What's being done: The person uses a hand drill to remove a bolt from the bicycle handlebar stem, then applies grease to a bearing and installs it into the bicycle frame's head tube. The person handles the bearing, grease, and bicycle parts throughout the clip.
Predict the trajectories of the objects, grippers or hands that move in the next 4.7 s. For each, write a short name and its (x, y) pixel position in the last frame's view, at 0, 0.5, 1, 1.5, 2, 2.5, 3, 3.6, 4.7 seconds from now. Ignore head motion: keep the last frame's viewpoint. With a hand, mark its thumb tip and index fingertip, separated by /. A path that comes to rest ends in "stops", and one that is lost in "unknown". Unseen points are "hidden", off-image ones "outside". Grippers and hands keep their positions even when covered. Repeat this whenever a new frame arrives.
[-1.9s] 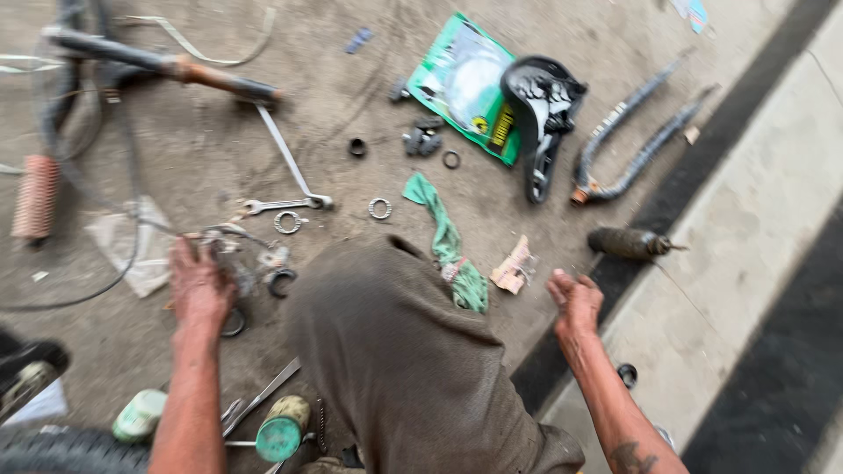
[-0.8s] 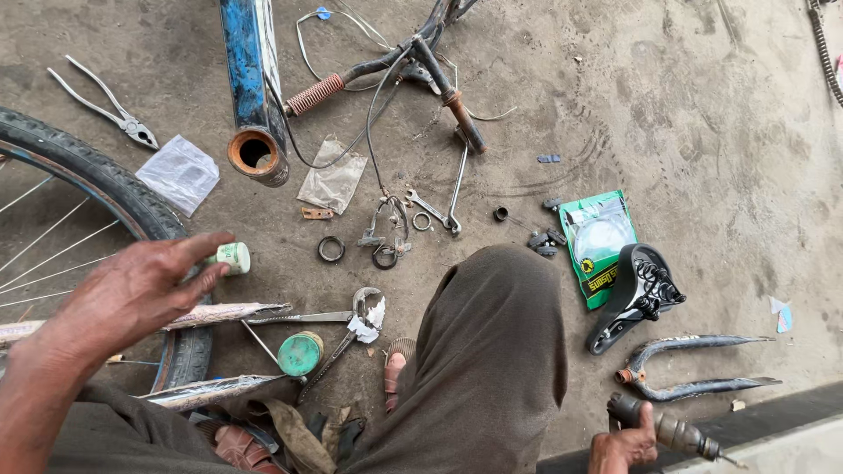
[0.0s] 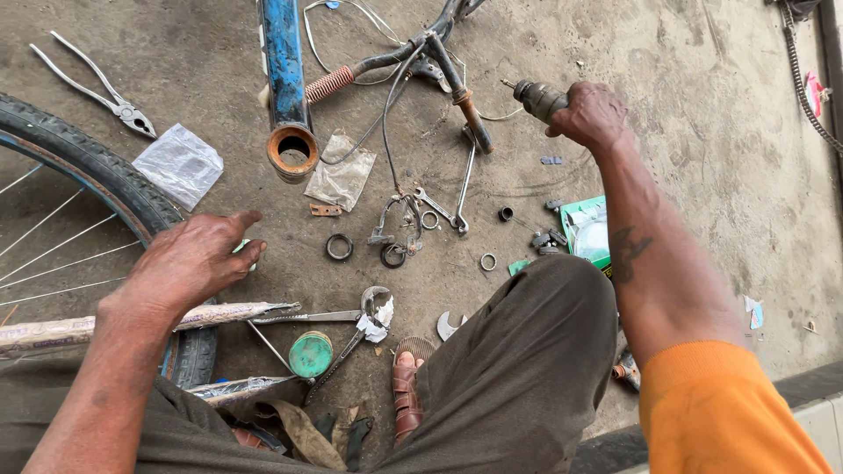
dark ribbed oil bottle with nozzle: (545, 103) (518, 114) (510, 109) (507, 108) (504, 113) (508, 113) (507, 112) (503, 119) (499, 111)
left hand: (263, 249)/(255, 215) (261, 255)/(252, 224) (257, 259)/(250, 230) (257, 258)/(250, 228) (257, 257)/(250, 225) (254, 257)/(248, 228) stops
right hand: (553, 131)/(567, 117) (523, 140)/(537, 124) (521, 135)/(532, 118) (519, 135)/(530, 116) (518, 139)/(528, 120) (513, 138)/(530, 120) (512, 137)/(531, 120) (509, 144)/(527, 131) (507, 135)/(523, 118)

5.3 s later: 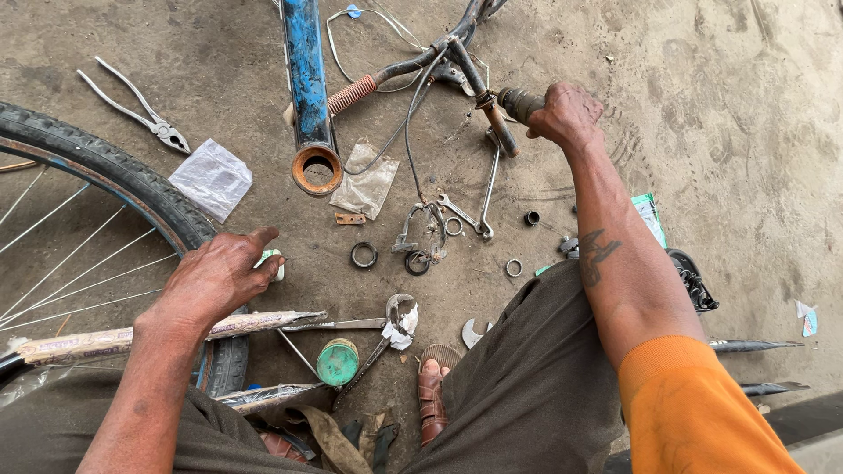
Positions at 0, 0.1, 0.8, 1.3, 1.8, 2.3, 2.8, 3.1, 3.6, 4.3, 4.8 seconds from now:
dark ribbed oil bottle with nozzle: (527, 107) (524, 109) (535, 112) (533, 112) (527, 122) (528, 121) (535, 120) (531, 124) (534, 112) (555, 96) (698, 67)
left hand: (279, 263)/(274, 233) (279, 262)/(273, 235) (279, 262)/(273, 234) (279, 262)/(273, 232) (280, 262)/(273, 234) (278, 261)/(273, 234) (278, 262)/(272, 233) (278, 262)/(271, 233) (279, 262)/(271, 233) (270, 263)/(267, 232) (446, 213)/(447, 222)
right hand: (532, 133)/(548, 114) (532, 136)/(549, 118) (541, 137)/(560, 120) (537, 138)/(557, 121) (534, 144)/(551, 129) (534, 146)/(552, 130) (537, 144)/(556, 129) (536, 147)/(554, 129) (536, 137)/(556, 124) (550, 114)/(561, 98) (729, 46)/(725, 51)

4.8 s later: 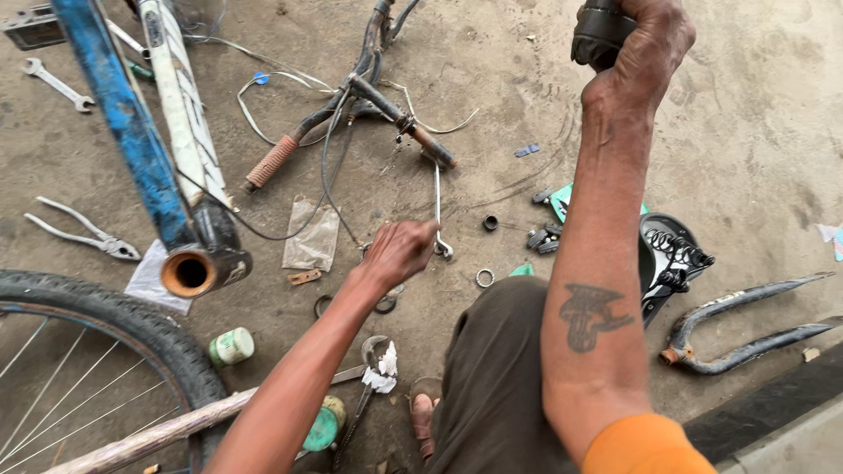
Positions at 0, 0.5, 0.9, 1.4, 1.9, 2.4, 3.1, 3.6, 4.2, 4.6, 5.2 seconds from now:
dark ribbed oil bottle with nozzle: (606, 29) outside (647, 6) (571, 10) (527, 59) (509, 185) (487, 183) (484, 185) (479, 179) (475, 178) (476, 187)
bicycle handlebar with stem and reddish grips: (354, 83) (351, 93) (348, 113) (357, 121) (361, 122) (386, 109) (391, 108) (391, 118) (391, 121) (391, 122) (387, 141)
left hand: (419, 235)/(424, 243) (442, 173)/(448, 154) (437, 217)/(441, 217) (367, 115)/(342, 101) (378, 120)/(354, 128) (416, 127)/(400, 134) (423, 124)/(406, 131) (422, 129)/(406, 127) (417, 131)/(398, 136) (416, 131)/(396, 136) (408, 139)/(378, 140)
right hand: outside/(628, 5) outside outside (550, 41)/outside (522, 99)/(540, 60) (524, 218)/(527, 180) (508, 212)/(506, 177) (507, 209)/(501, 174) (504, 205)/(494, 169) (498, 204)/(490, 169) (501, 210)/(493, 177)

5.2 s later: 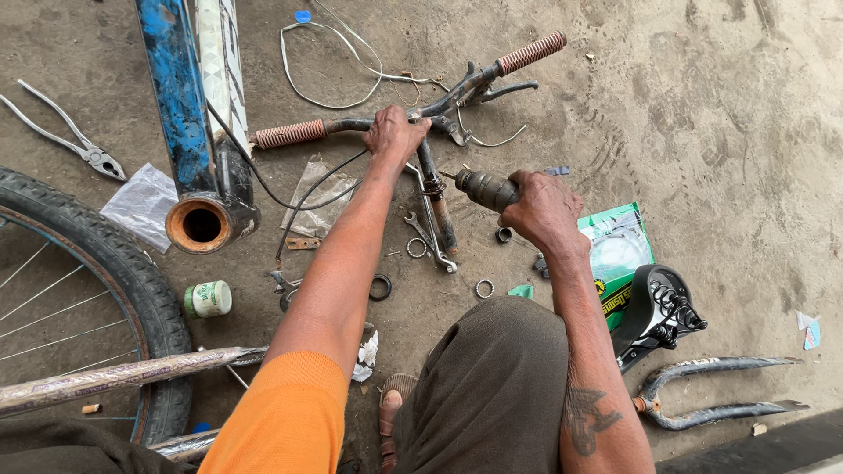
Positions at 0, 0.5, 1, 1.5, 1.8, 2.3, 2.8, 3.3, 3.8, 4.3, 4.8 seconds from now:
dark ribbed oil bottle with nozzle: (493, 192) (505, 195) (653, 246) (743, 218) (724, 173) (703, 155) (715, 157) (718, 157) (721, 169) (670, 207) (555, 144)
bicycle handlebar with stem and reddish grips: (415, 121) (413, 117) (416, 32) (402, 38) (414, 48) (425, 55) (431, 63) (437, 67) (433, 70) (405, 61) (427, 79)
left hand: (433, 123)/(401, 117) (427, 120)/(405, 120) (401, 5)/outside (364, 19)/(375, 39) (381, 29)/(397, 43) (398, 31)/(407, 52) (407, 40)/(417, 59) (410, 39)/(423, 62) (417, 43)/(426, 65) (428, 50)/(395, 15) (453, 76)/(410, 45)
right hand: (511, 222)/(511, 186) (510, 227)/(521, 190) (621, 273)/(676, 237) (710, 272)/(804, 194) (724, 232)/(791, 139) (736, 219)/(766, 122) (738, 218)/(771, 126) (736, 225)/(772, 142) (717, 232)/(765, 158) (652, 251)/(696, 198) (568, 181)/(581, 137)

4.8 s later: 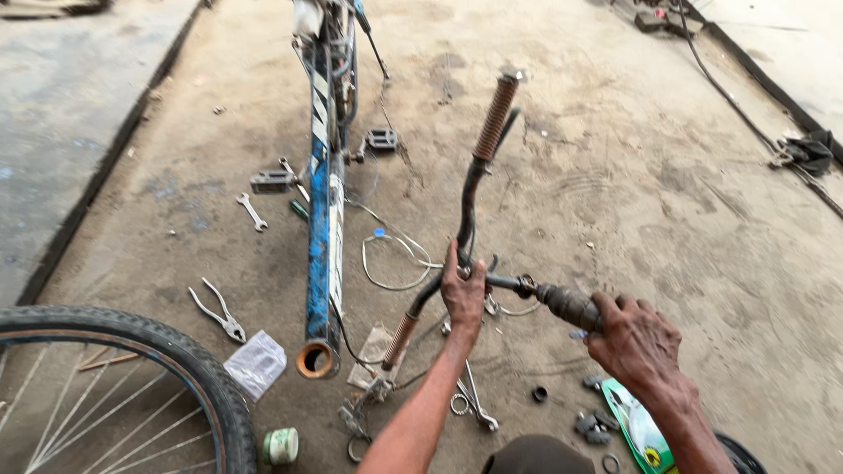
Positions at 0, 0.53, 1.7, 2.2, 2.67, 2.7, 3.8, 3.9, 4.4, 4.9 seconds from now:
dark ribbed oil bottle with nozzle: (574, 308) (564, 314) hidden hidden hidden hidden outside outside hidden hidden
bicycle handlebar with stem and reddish grips: (464, 263) (480, 273) (491, 282) stops
left hand: (485, 260)/(452, 242) (502, 279)/(487, 256) (506, 309)/(501, 279) (458, 391)/(470, 371) (317, 399)/(325, 375) (312, 400)/(319, 376) (237, 373)/(232, 350) (234, 370)/(229, 346) (143, 345)/(140, 333) (145, 364)/(146, 344)

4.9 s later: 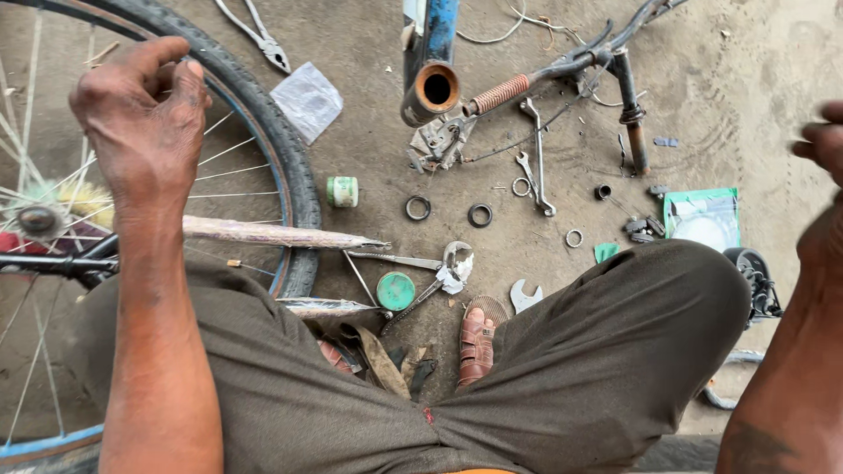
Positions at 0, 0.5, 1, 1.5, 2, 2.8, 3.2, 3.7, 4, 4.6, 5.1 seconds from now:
small white and green grease jar: (344, 191) (344, 191) (342, 206) (449, 258) (477, 251) (458, 245) (459, 246) (492, 243) stops
small light green jar lid: (331, 191) (331, 191) (395, 223) (459, 254) (492, 243) (525, 248) hidden hidden hidden (553, 271) (553, 271)
left hand: (189, 71)/(184, 43) (250, 116)/(244, 105) (334, 225)/(343, 188) (446, 241)/(443, 246) (487, 271)/(483, 222) (463, 269)/(464, 228) (457, 276)/(457, 231) (490, 262)/(490, 225) (479, 263)/(488, 226) (484, 267)/(489, 226) (476, 266)/(488, 228)
right hand: (828, 136)/(842, 103) (530, 215)/(525, 196) (521, 221)/(512, 199) (438, 288)/(456, 224) (496, 248)/(478, 239) (512, 266)/(506, 234) (527, 239)/(526, 225) (505, 215)/(510, 204) (516, 253)/(506, 236) (517, 279)/(491, 249) (509, 279)/(486, 248)

